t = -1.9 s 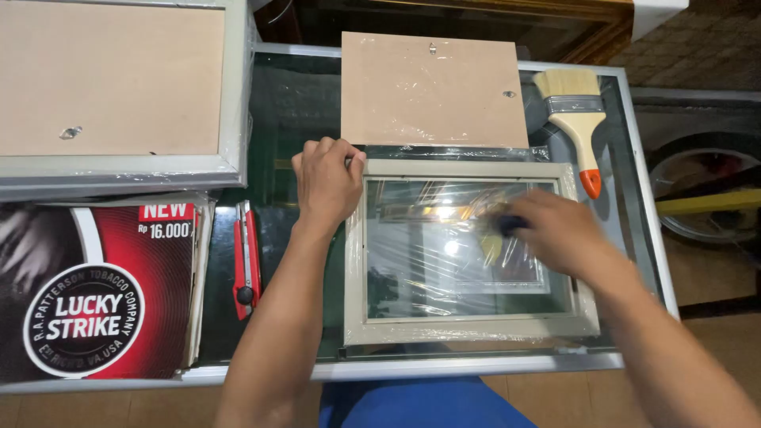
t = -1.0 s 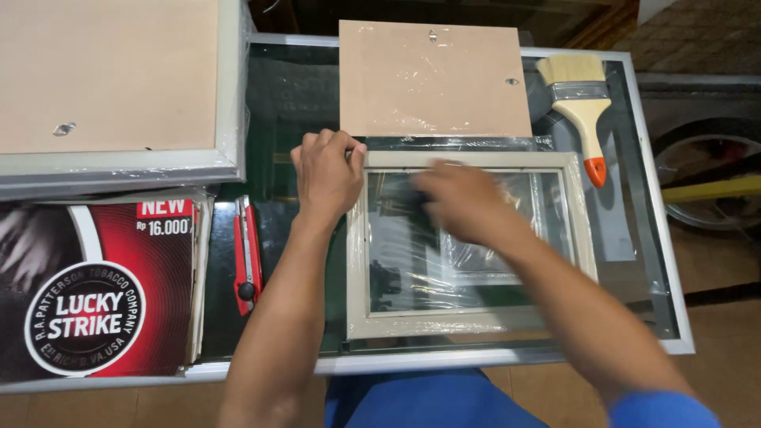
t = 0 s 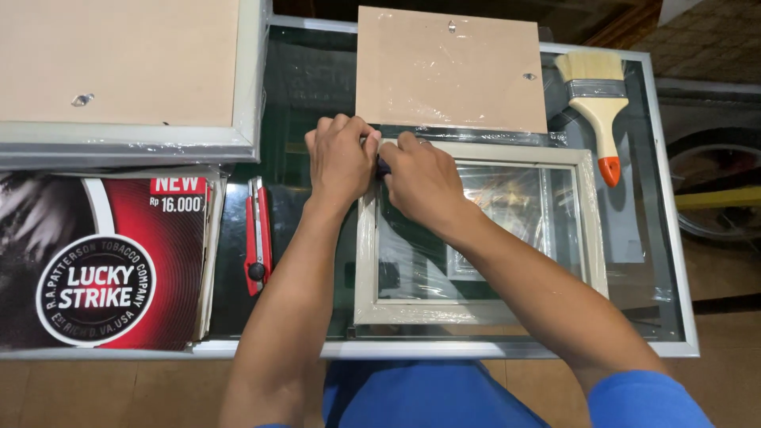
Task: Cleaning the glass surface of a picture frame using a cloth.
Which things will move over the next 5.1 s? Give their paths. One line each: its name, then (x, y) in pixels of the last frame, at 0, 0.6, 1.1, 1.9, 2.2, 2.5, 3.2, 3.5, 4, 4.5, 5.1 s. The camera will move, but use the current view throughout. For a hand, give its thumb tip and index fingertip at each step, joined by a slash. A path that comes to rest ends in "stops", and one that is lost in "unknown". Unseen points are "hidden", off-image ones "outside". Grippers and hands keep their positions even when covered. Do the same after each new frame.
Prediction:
dark blue cloth: (384, 164) (383, 181) (541, 180) (409, 267) (460, 275) (548, 271) (562, 247) (386, 230) (519, 232) (529, 221) (443, 205)
right hand: (392, 178)/(389, 159) (391, 194)/(391, 175) (544, 190)/(541, 174) (434, 282)/(411, 269) (476, 281)/(456, 269) (567, 278)/(549, 264) (568, 256)/(561, 252) (405, 237)/(387, 223) (534, 244)/(520, 227) (541, 233)/(532, 219) (455, 210)/(448, 196)

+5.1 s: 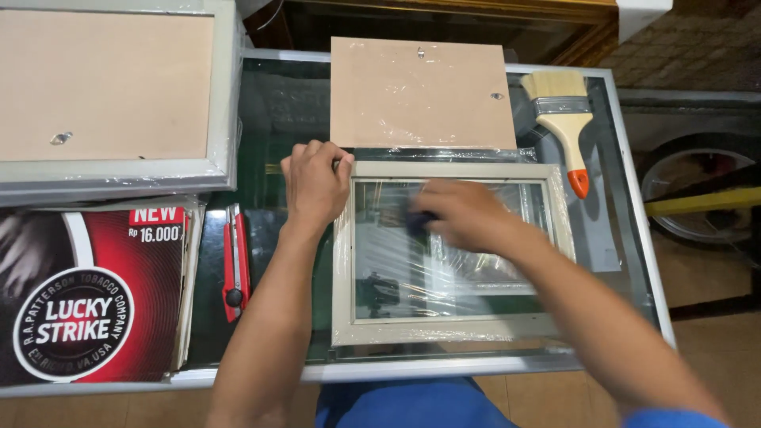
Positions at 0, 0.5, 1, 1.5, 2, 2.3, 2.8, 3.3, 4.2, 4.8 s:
dark blue cloth: (420, 222) (396, 205) (374, 296) (454, 195) (365, 202) (421, 209) (426, 206) (430, 179) (462, 197) (381, 234)
small cream picture frame with glass: (454, 252) (457, 251) (460, 250) (459, 252) (460, 248) (458, 250) (458, 250) (442, 247) stops
left hand: (351, 159)/(345, 164) (351, 160)/(344, 163) (346, 160)/(344, 162) (352, 159)/(346, 163) (352, 157)/(347, 160) (368, 157)/(380, 137) (433, 196)/(420, 183) (439, 197)/(422, 184) (481, 219)/(469, 203) (383, 251)/(368, 232)
right hand: (431, 227)/(423, 214) (406, 217)/(402, 199) (385, 326)/(380, 313) (451, 200)/(459, 196) (371, 219)/(379, 199) (441, 185)/(432, 160) (479, 195)/(484, 156) (559, 178)/(549, 173) (544, 189)/(541, 166) (534, 190)/(535, 164)

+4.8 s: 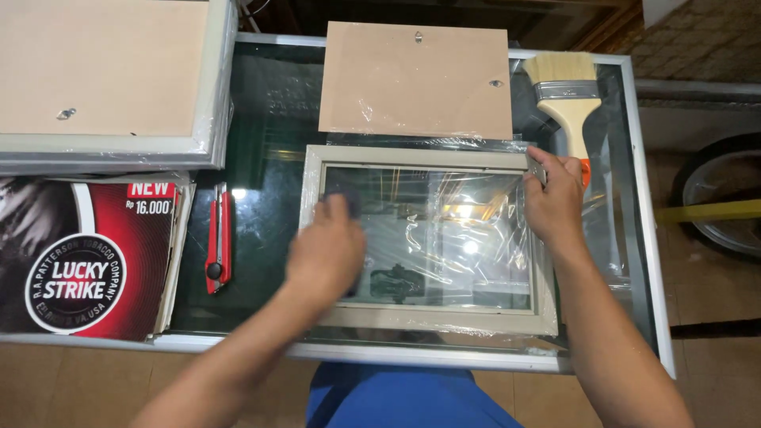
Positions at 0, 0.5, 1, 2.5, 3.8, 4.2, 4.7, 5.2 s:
dark blue cloth: (348, 214) (429, 224) (391, 245) (416, 249) (375, 225) (481, 229) (391, 224) (500, 236)
left hand: (349, 231)/(337, 212) (434, 207)/(428, 195) (401, 192)/(394, 183) (429, 280)/(435, 286) (373, 212)/(368, 194) (490, 199)/(490, 185) (391, 188)/(386, 170) (520, 192)/(516, 179)

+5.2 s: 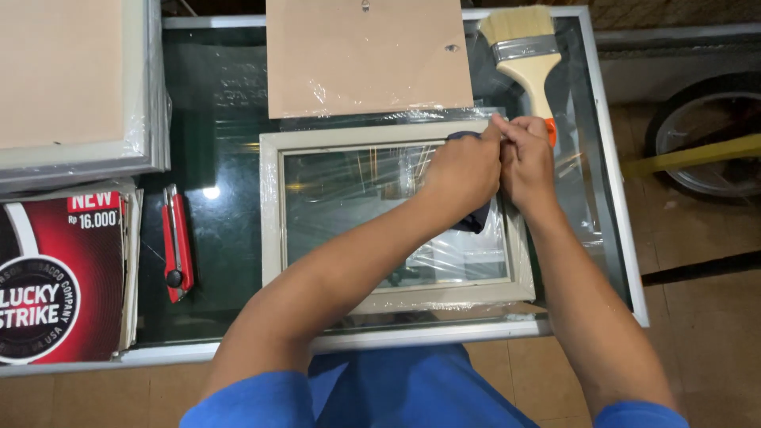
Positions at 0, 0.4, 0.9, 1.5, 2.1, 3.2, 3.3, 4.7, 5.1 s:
dark blue cloth: (473, 208) (497, 225) (326, 268) (416, 195) (458, 189) (336, 228) (306, 217) (417, 181) (359, 177)
left hand: (489, 160)/(485, 147) (488, 250)/(493, 245) (299, 278)/(329, 291) (416, 217)/(435, 205) (479, 187)/(474, 170) (320, 194)/(319, 179) (303, 193)/(293, 181) (423, 201)/(429, 171) (377, 200)/(372, 181)
right hand: (506, 136)/(491, 115) (494, 141)/(491, 116) (491, 143)/(491, 117) (494, 142)/(493, 116) (495, 142)/(494, 115) (493, 146)/(489, 120) (493, 145)/(489, 119) (499, 137)/(494, 116) (499, 138)/(495, 115)

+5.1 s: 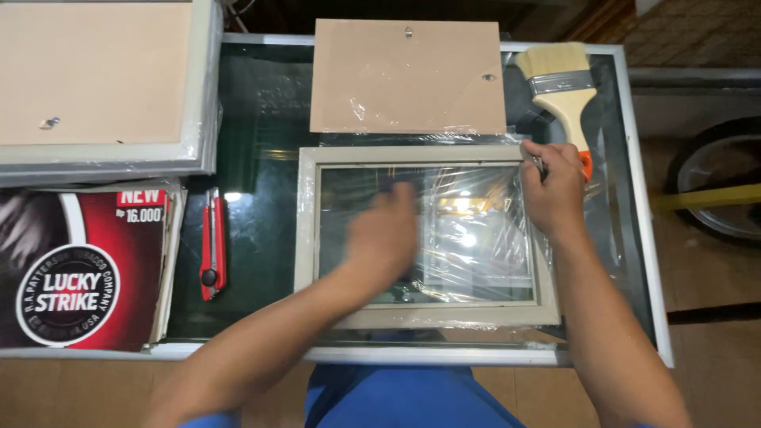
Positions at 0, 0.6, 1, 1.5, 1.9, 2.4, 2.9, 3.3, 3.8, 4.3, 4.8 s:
dark blue cloth: (388, 193) (514, 196) (500, 183) (319, 178) (442, 265) (349, 285) (502, 220) (351, 207) (347, 188) (490, 193) (320, 184)
left hand: (403, 217)/(399, 198) (522, 168)/(504, 156) (311, 140)/(307, 138) (313, 138)/(306, 146) (319, 138)/(310, 148) (320, 139)/(306, 148) (322, 142)/(308, 150) (324, 143)/(309, 150) (321, 141)/(310, 148) (321, 139)/(310, 147) (308, 133)/(302, 141)
right hand: (525, 166)/(522, 144) (558, 167)/(541, 134) (489, 195)/(514, 163) (334, 194)/(324, 168) (451, 274)/(427, 260) (337, 287)/(321, 290) (495, 224)/(513, 207) (359, 226)/(364, 201) (347, 207)/(349, 186) (488, 192)/(502, 178) (331, 196)/(327, 181)

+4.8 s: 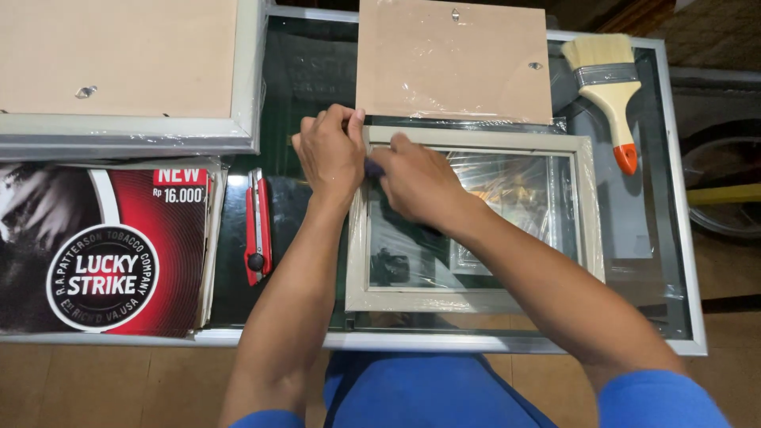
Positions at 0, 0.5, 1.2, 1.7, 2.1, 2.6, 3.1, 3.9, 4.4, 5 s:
dark blue cloth: (375, 168) (379, 161) (578, 194) (567, 276) (376, 276) (508, 195) (547, 185) (479, 203) (376, 166) (402, 184)
left hand: (363, 114)/(354, 123) (369, 116)/(356, 124) (374, 122)/(356, 128) (370, 116)/(356, 128) (373, 123)/(357, 129) (373, 121)/(356, 127) (377, 123)/(360, 130) (369, 120)/(355, 130) stops
right hand: (387, 180)/(381, 165) (384, 179)/(377, 156) (568, 174)/(570, 161) (586, 286)/(560, 266) (384, 268)/(366, 269) (512, 203)/(512, 194) (541, 191)/(557, 172) (475, 220)/(478, 199) (380, 187)/(384, 161) (410, 203)/(407, 169)

